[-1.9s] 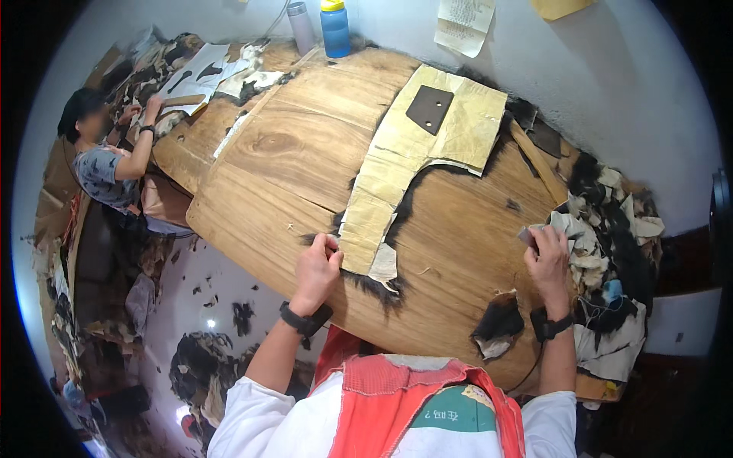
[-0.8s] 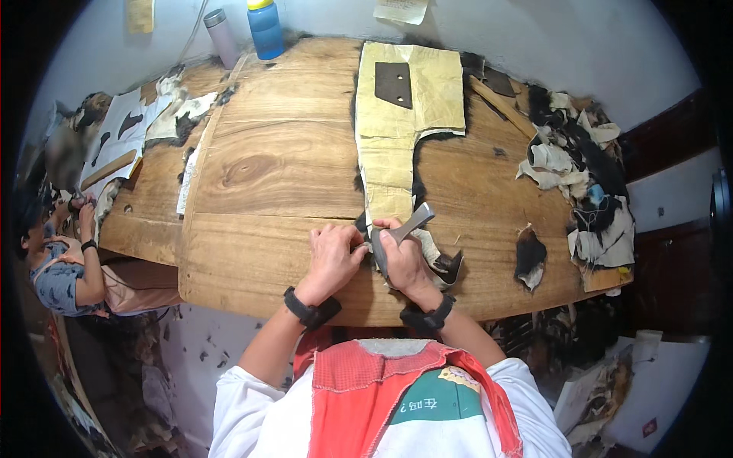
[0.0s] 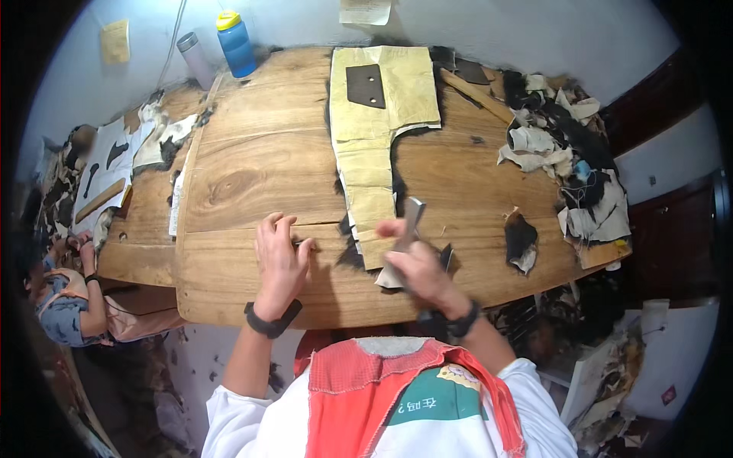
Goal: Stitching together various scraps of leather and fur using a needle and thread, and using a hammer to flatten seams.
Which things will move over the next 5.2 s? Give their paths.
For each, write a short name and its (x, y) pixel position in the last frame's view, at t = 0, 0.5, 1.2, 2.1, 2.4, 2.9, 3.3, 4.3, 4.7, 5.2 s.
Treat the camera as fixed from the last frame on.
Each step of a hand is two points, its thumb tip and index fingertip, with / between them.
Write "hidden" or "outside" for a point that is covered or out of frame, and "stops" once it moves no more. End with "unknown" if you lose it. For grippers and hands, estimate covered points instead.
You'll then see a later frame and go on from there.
flared metal leather knife: (407, 229) (482, 229) (381, 244) (378, 232) (381, 222) (386, 247) (369, 249) (389, 249) (455, 290) (508, 198)
curved black fur scrap with white backing: (395, 275) (449, 239) (476, 162) stops
small white-backed fur offcut: (407, 248) (407, 248) (409, 248) (418, 265) (416, 267) (412, 259) (406, 256) (441, 223) hidden hidden
left hand: (304, 235)/(302, 224) (383, 279)/(392, 250) (405, 260)/(408, 275) (394, 241)/(391, 242) (395, 230)/(393, 229) (401, 254)/(395, 258) (391, 255)/(387, 262) (404, 260)/(396, 265) (436, 307)/(430, 295) (364, 262)/(364, 245)
right hand: (390, 247)/(386, 235) (475, 245)/(482, 239) (406, 230)/(410, 238) (402, 235)/(405, 233) (404, 234)/(403, 234) (405, 239)/(409, 239) (407, 233)/(412, 232) (451, 223)/(445, 226) (447, 297)/(450, 279) (508, 171)/(498, 187)

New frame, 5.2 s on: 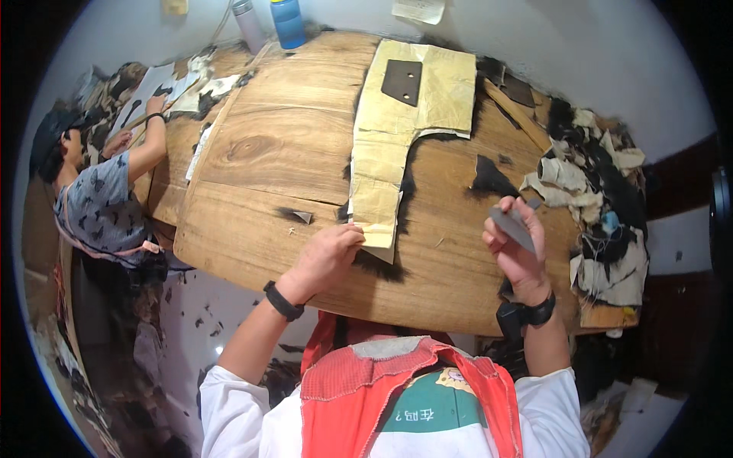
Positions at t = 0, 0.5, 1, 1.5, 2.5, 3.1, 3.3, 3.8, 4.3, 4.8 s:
flared metal leather knife: (514, 227) (426, 224) (550, 205) (550, 214) (551, 232) stops
yellow paper pattern: (399, 126) (418, 106) stops
curved black fur scrap with white backing: (491, 177) (491, 177) (491, 177) (500, 180) (383, 275) (365, 279) (368, 277) (371, 291) (361, 288) (351, 267)
left hand: (356, 250)/(361, 234) (354, 244)/(347, 230) (401, 271)/(390, 226) (391, 268)/(384, 221) (353, 260)/(354, 244) (326, 253)/(333, 252) (356, 276)/(345, 274) (355, 287)/(349, 278) (349, 264)/(348, 265) (336, 301)/(341, 309)
right hand: (524, 200)/(509, 213) (418, 229)/(402, 225) (543, 214)/(548, 208) (520, 220)/(528, 216) (412, 280)/(408, 268) (395, 285)/(404, 302) (398, 296)/(409, 298) (404, 288)/(402, 278) (391, 285)/(392, 285) (410, 232)/(403, 230)

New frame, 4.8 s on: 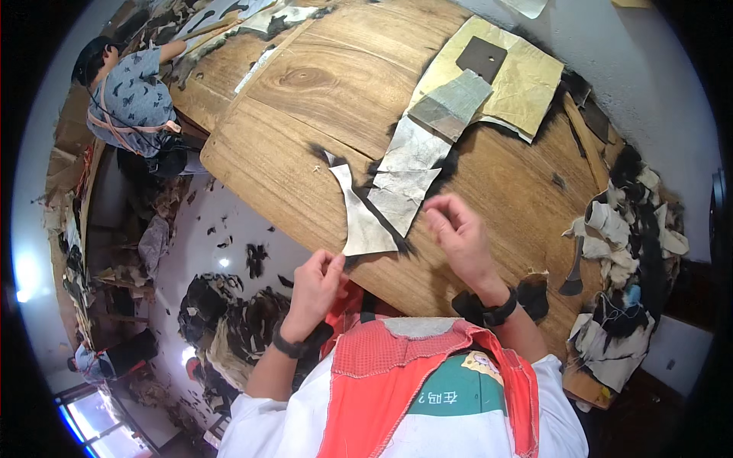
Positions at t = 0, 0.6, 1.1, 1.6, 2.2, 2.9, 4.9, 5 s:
curved black fur scrap with white backing: (362, 224) (366, 249) (369, 230) (363, 210) (360, 202) (367, 220) stops
left hand: (334, 253)/(337, 263) (368, 234)/(376, 230) (361, 192)/(360, 176) (351, 273)/(381, 237) (359, 271)/(386, 227) (356, 260)/(377, 218) (328, 157)/(308, 150) (329, 155)/(310, 148)
right hand: (431, 211)/(426, 206) (391, 246)/(396, 248) (400, 245)/(401, 256) (401, 241)/(402, 250) (404, 236)/(409, 244) (494, 291)/(494, 295) (581, 190)/(572, 194) (576, 190)/(568, 192)

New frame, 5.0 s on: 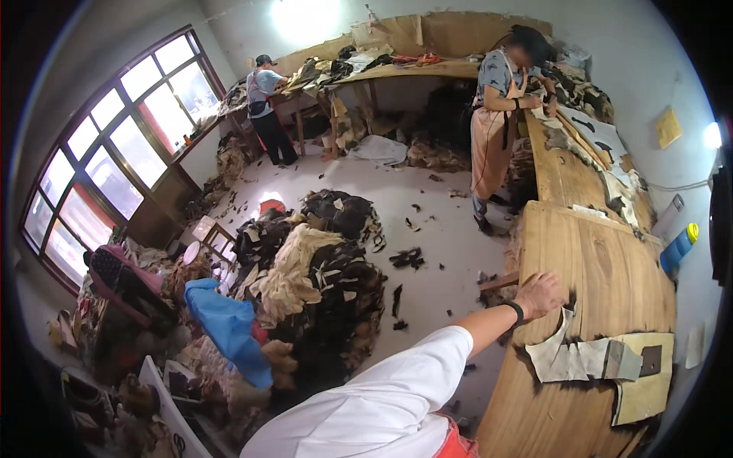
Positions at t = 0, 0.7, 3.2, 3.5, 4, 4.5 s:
right hand: outside (637, 441)/(630, 432) (625, 440)/(621, 427) (616, 435)/(616, 426) (613, 424)/(616, 429) (626, 419)/(616, 407)

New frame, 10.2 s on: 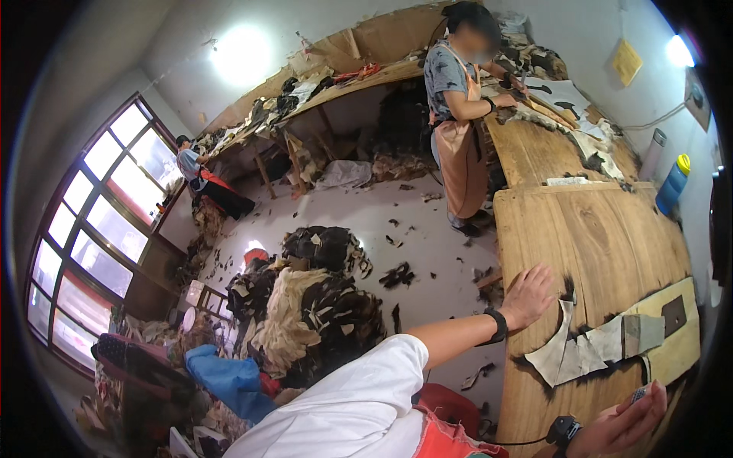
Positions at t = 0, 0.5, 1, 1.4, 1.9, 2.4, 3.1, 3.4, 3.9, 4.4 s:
needle and pale thread: hidden hidden hidden hidden hidden hidden hidden hidden outside (479, 447)
left hand: (551, 298)/(550, 276) (551, 298)/(551, 277) (550, 298)/(550, 276) (551, 297)/(551, 275) (550, 299)/(550, 276) (552, 299)/(553, 278) (558, 295)/(559, 275) (549, 317)/(561, 296) outside (459, 391)/(457, 390)
right hand: (653, 394)/(647, 389) (651, 390)/(647, 387) (641, 397)/(659, 386) (642, 395)/(659, 384) (651, 387)/(646, 385) (649, 394)/(650, 385) (614, 334)/(614, 327) (574, 393)/(570, 392) outside outside

